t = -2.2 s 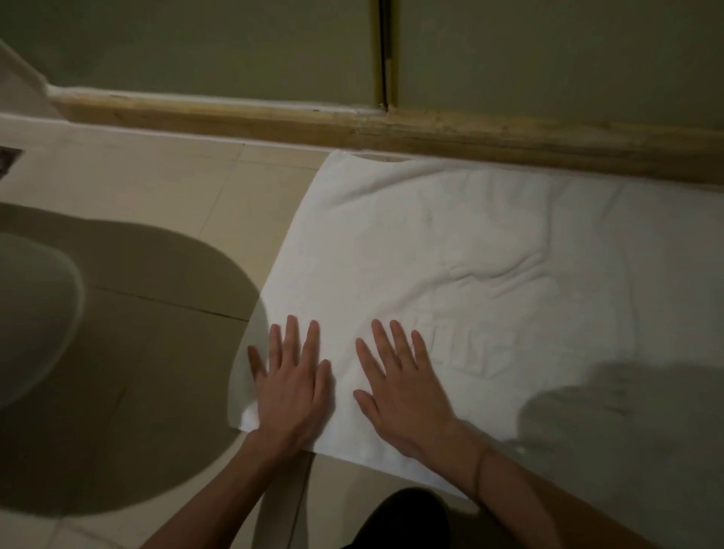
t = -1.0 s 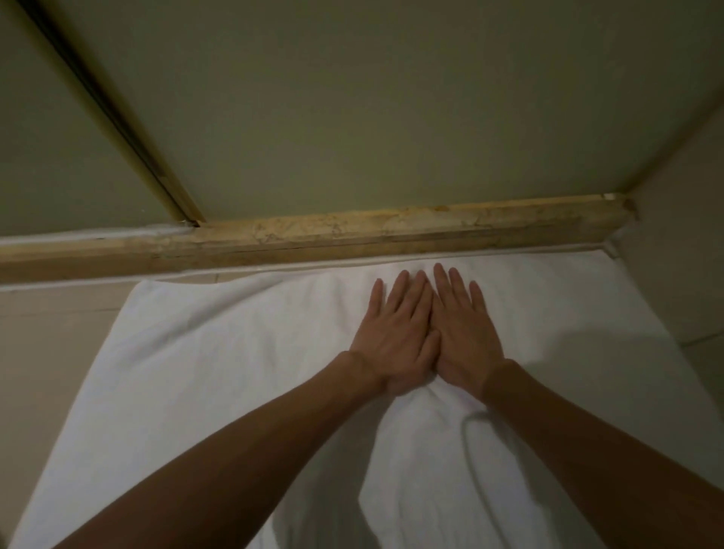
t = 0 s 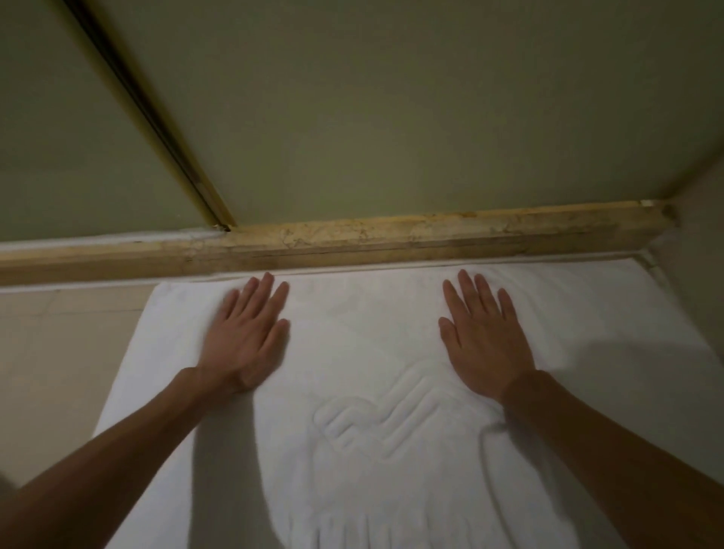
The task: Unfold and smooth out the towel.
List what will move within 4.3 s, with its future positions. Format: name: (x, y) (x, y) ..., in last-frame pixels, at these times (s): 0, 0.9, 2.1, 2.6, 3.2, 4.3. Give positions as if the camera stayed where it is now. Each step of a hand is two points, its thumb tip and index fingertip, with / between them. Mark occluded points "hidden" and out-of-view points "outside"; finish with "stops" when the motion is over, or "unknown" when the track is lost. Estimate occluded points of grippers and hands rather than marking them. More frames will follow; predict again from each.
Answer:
white embossed towel: (396, 453) (397, 450) (427, 465) (398, 459) (399, 474) (397, 489)
left hand: (284, 318)/(281, 279) (214, 311)/(193, 279) (429, 433)/(425, 374) (245, 418)/(238, 364) (233, 453)/(225, 382) outside
right hand: (443, 317)/(448, 279) (445, 318)/(449, 280) (455, 412)/(463, 358) (459, 417)/(462, 358) (451, 422)/(459, 370) outside/(463, 469)

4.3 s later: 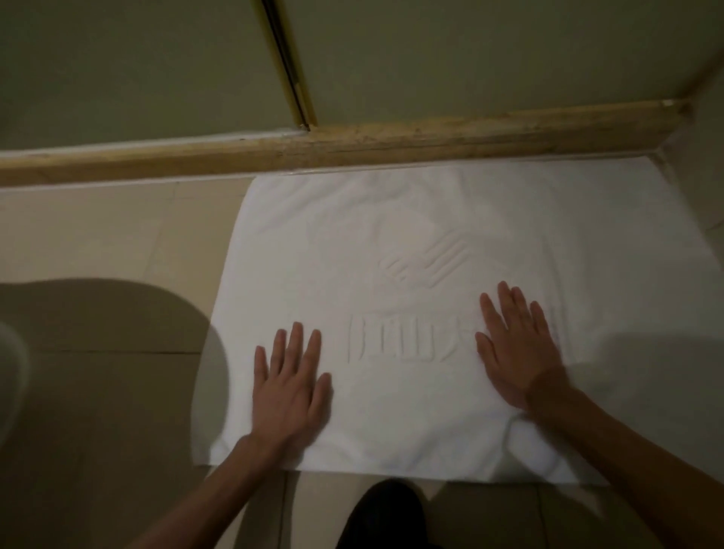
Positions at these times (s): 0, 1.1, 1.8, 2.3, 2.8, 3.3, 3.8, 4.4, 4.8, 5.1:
left hand: (324, 371)/(312, 329) (453, 415)/(441, 356) (318, 395)/(304, 350) (250, 404)/(228, 362) (433, 386)/(425, 331) (492, 401)/(483, 353) (489, 404)/(478, 350) (482, 404)/(476, 352) (484, 406)/(476, 353) (506, 367)/(494, 314)
right hand: (482, 332)/(487, 294) (462, 400)/(473, 358) (459, 398)/(470, 358) (461, 400)/(471, 357) (462, 399)/(473, 354) (493, 405)/(496, 366) (538, 418)/(551, 369) (676, 421)/(690, 379) (701, 428)/(720, 382) (610, 380)/(626, 333)

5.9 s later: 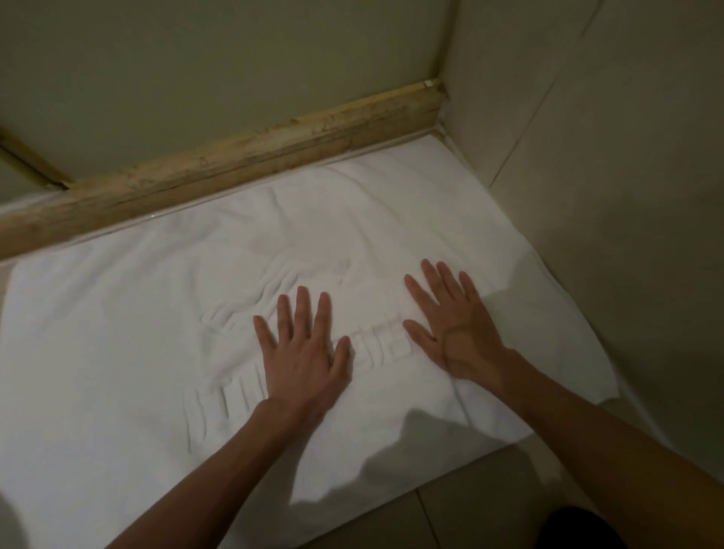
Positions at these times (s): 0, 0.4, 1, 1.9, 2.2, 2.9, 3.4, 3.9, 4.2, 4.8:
white embossed towel: (283, 334) (282, 333) (291, 321) (289, 324) (292, 326) (286, 317) (285, 320) (284, 317) (285, 321) (283, 329)
left hand: (342, 334)/(320, 292) (342, 336)/(320, 293) (329, 280)/(306, 241) (326, 294)/(304, 256) (332, 274)/(309, 232) (335, 214)/(311, 180) stops
right hand: (409, 318)/(413, 278) (473, 297)/(479, 258) (365, 272)/(370, 227) (404, 204)/(402, 170) (405, 203)/(405, 169) (327, 205)/(319, 172) (389, 177)/(393, 146) (401, 176)/(412, 143) (410, 177)/(427, 143) (414, 196)/(428, 165)

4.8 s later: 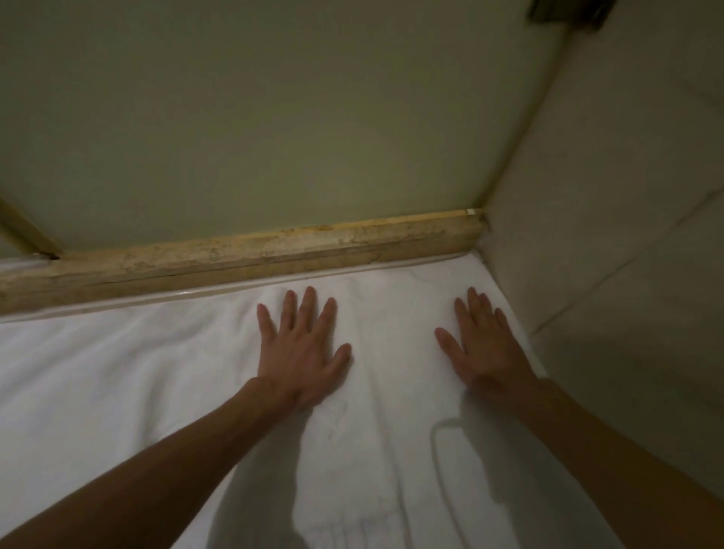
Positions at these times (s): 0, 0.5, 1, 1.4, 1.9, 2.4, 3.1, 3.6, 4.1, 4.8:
white embossed towel: (249, 481) (248, 476) (247, 490) (237, 509) (243, 510) (240, 513) (237, 501) (252, 492) (242, 479) (248, 473)
left hand: (349, 343)/(331, 292) (433, 428)/(425, 365) (473, 507)/(466, 423) (476, 523)/(469, 437) outside outside outside/(501, 525) (266, 450)/(243, 391) (209, 387)/(187, 334) (187, 352)/(165, 307)
right hand: (439, 330)/(459, 295) (469, 407)/(480, 357) (486, 493)/(497, 424) (493, 509)/(517, 452) outside outside outside/(592, 538) (338, 494)/(357, 415) (284, 424)/(297, 359) (242, 386)/(256, 336)

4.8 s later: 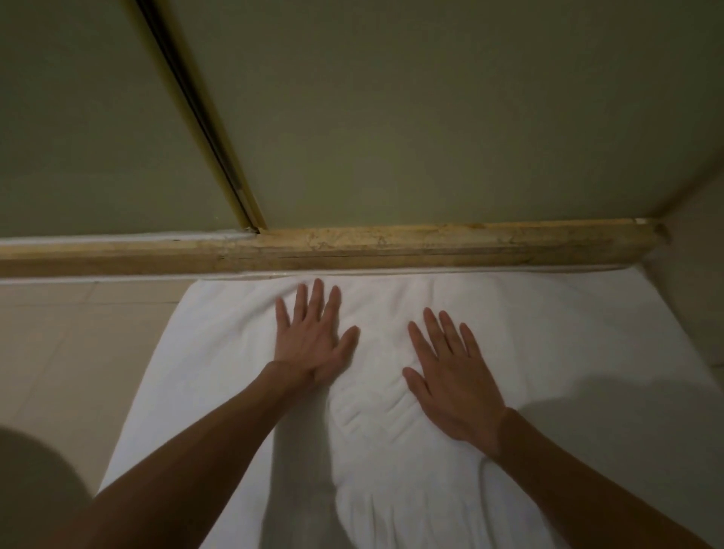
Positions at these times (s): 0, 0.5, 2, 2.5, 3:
left hand: (356, 325)/(336, 283) (321, 316)/(294, 279) (267, 303)/(228, 277) (252, 300)/(227, 293) (270, 311)/(248, 293)

